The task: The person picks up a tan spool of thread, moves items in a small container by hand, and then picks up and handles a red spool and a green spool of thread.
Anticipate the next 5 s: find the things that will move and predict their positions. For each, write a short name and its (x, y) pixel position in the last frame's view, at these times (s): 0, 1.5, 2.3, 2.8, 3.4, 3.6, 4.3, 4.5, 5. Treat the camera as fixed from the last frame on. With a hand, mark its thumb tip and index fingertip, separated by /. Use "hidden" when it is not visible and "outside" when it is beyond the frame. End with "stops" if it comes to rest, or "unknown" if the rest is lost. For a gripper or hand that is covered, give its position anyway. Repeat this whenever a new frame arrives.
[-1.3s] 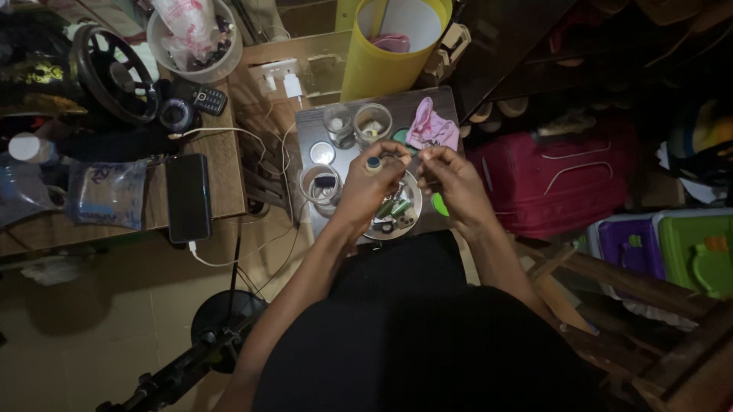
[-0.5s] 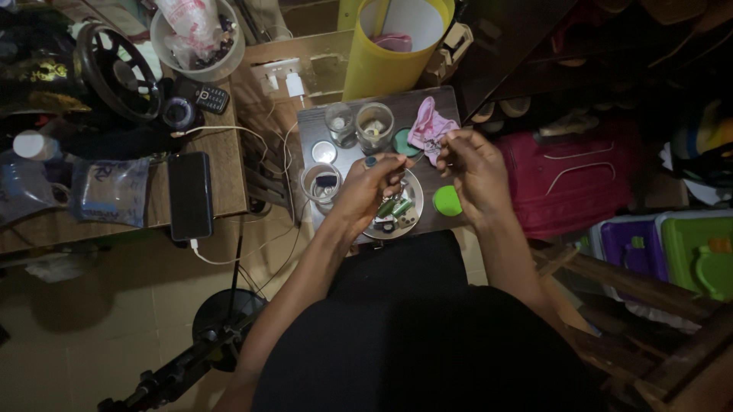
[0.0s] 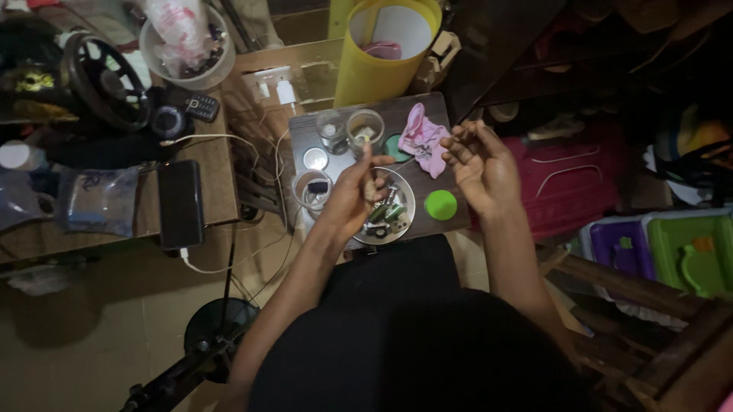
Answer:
tan thread spool: (369, 183) (352, 169) (356, 172) (359, 171) (353, 166) (355, 166) (374, 164) (380, 163) (381, 155)
left hand: (365, 146)/(391, 163) (384, 165)/(386, 163) (390, 169)/(391, 169) (392, 166)/(394, 171) (385, 163)/(387, 163) (386, 162)/(388, 162) (387, 173)/(393, 148) (389, 174)/(397, 143) (372, 164)/(377, 144)
right hand: (481, 123)/(472, 131) (495, 131)/(487, 137) (473, 121)/(472, 123) (399, 173)/(405, 165) (427, 164)/(429, 156) (419, 166)/(424, 124) (437, 152)/(429, 160) (442, 154)/(437, 161) (415, 172)/(411, 177)

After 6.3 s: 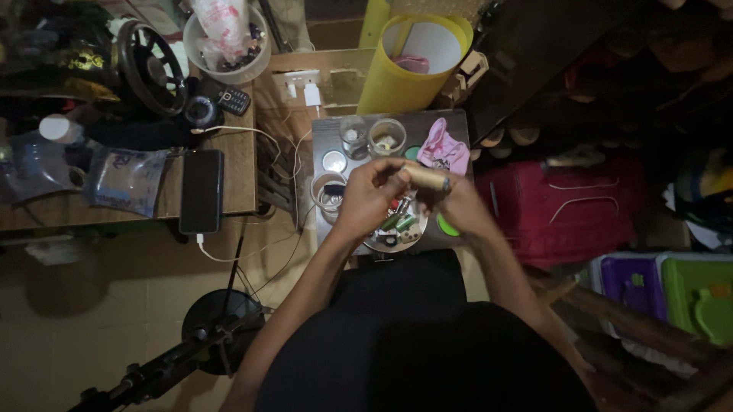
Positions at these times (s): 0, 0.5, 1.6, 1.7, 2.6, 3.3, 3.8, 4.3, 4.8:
tan thread spool: (426, 179) (419, 172) (417, 170) (416, 172) (389, 178) (351, 186) (334, 192) stops
left hand: (411, 171)/(416, 163) (404, 170)/(402, 163) (402, 167)/(402, 171) (400, 168)/(401, 171) (383, 178)/(383, 176) (363, 202)/(369, 200) (432, 304)/(457, 288) (446, 305)/(474, 287) (433, 282)/(458, 263)
right hand: (422, 194)/(412, 183) (410, 194)/(407, 200) (412, 191)/(420, 188) (413, 195)/(420, 191) (389, 176)/(386, 168) (349, 189)/(349, 178) (364, 207)/(361, 199) (393, 210)/(394, 197) (398, 213)/(404, 202)

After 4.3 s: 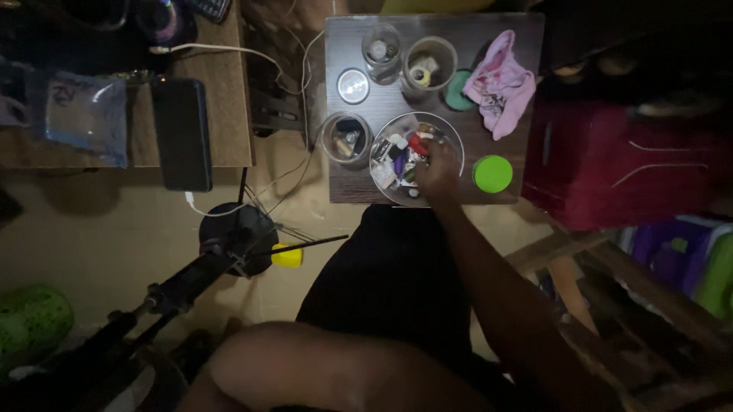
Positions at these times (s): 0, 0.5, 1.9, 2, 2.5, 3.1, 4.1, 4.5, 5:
red thread spool: (418, 144) (428, 168) (486, 163) (502, 153) (548, 143) (692, 142) (650, 121) (583, 123) (584, 151)
left hand: outside (463, 372)/(503, 338) (420, 150)/(425, 145) (394, 137)/(401, 137) (407, 139)/(416, 143) (391, 159)/(390, 166) (383, 203)/(380, 205) (466, 254)/(474, 229) (535, 151)/(670, 111)
right hand: (421, 162)/(425, 145) (427, 163)/(436, 149) (519, 165)/(486, 151) (536, 156)/(505, 141) (588, 145)/(539, 131) outside/(706, 131) outside/(691, 117) (670, 117)/(623, 108) (650, 133)/(595, 137)

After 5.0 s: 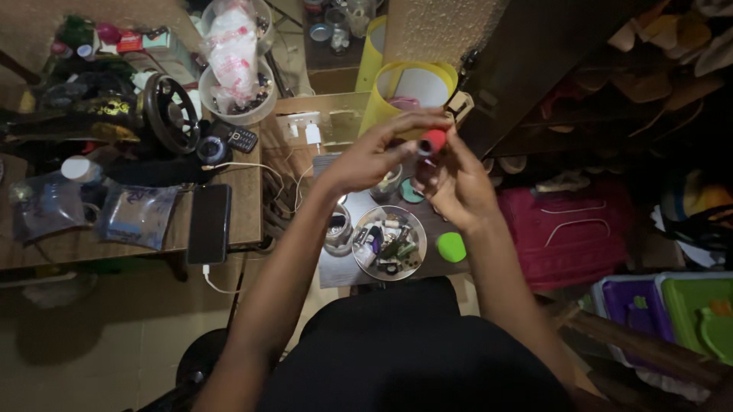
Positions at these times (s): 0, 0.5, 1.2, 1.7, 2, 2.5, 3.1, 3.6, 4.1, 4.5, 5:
red thread spool: (432, 142) (399, 129) (414, 157) (408, 193) (407, 180) (408, 188) (428, 190) (429, 175) (436, 203) (424, 178) (423, 190)
left hand: (413, 148)/(447, 114) (399, 132)/(402, 120) (395, 161)/(401, 146) (400, 187)/(395, 182) (391, 174)/(389, 174) (400, 179)/(395, 177) (409, 172)/(407, 185) (412, 169)/(410, 173) (426, 188)/(417, 200) (403, 173)/(408, 178) (411, 180)/(403, 189)
right hand: (454, 131)/(434, 136) (420, 164)/(408, 179) (416, 186)/(410, 195) (427, 179)/(421, 186) (401, 210)/(394, 214) (430, 175)/(424, 182) (431, 188)/(422, 186) (425, 214)/(419, 221) (450, 166)/(444, 172) (423, 228)/(416, 234) (445, 168)/(439, 178)

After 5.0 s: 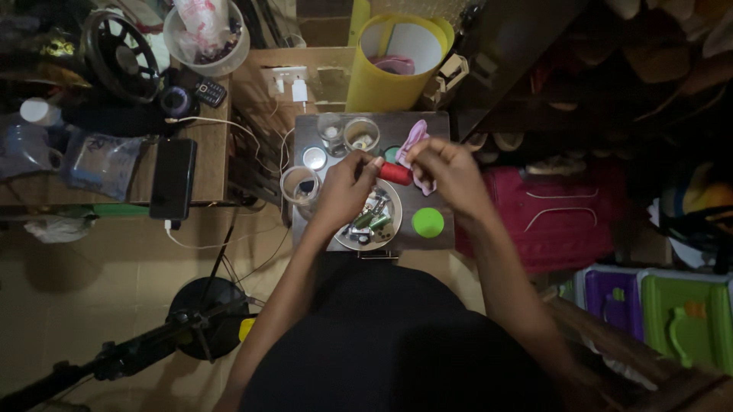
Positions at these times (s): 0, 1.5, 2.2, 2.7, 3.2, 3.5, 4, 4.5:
red thread spool: (394, 173) (405, 177) (401, 165) (390, 155) (378, 135) (376, 130) (371, 141) (353, 161)
left hand: (380, 161)/(374, 169) (391, 167)/(386, 169) (379, 155)/(388, 164) (372, 150)/(370, 151) (355, 132)/(373, 143) (348, 127)/(370, 137) (350, 148)/(366, 128) (377, 163)/(378, 148)
right hand: (420, 151)/(412, 161) (427, 147)/(422, 152) (405, 190)/(400, 188) (396, 182)/(403, 180) (404, 187)/(394, 197) (406, 185)/(404, 180) (399, 156)/(396, 153) (412, 151)/(404, 154)

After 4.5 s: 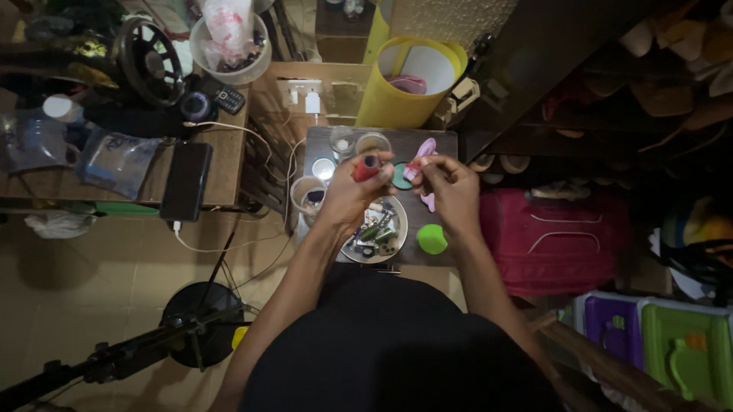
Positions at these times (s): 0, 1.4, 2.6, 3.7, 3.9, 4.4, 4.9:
left hand: (390, 171)/(390, 158) (376, 181)/(374, 175) (398, 172)/(401, 168) (400, 172)/(400, 169) (393, 173)/(394, 171) (400, 173)/(403, 173) (395, 174)/(401, 162)
right hand: (424, 161)/(416, 165) (408, 170)/(402, 161) (416, 171)/(415, 169) (409, 177)/(412, 171) (421, 169)/(421, 166) (412, 174)/(413, 176) (422, 166)/(417, 171)

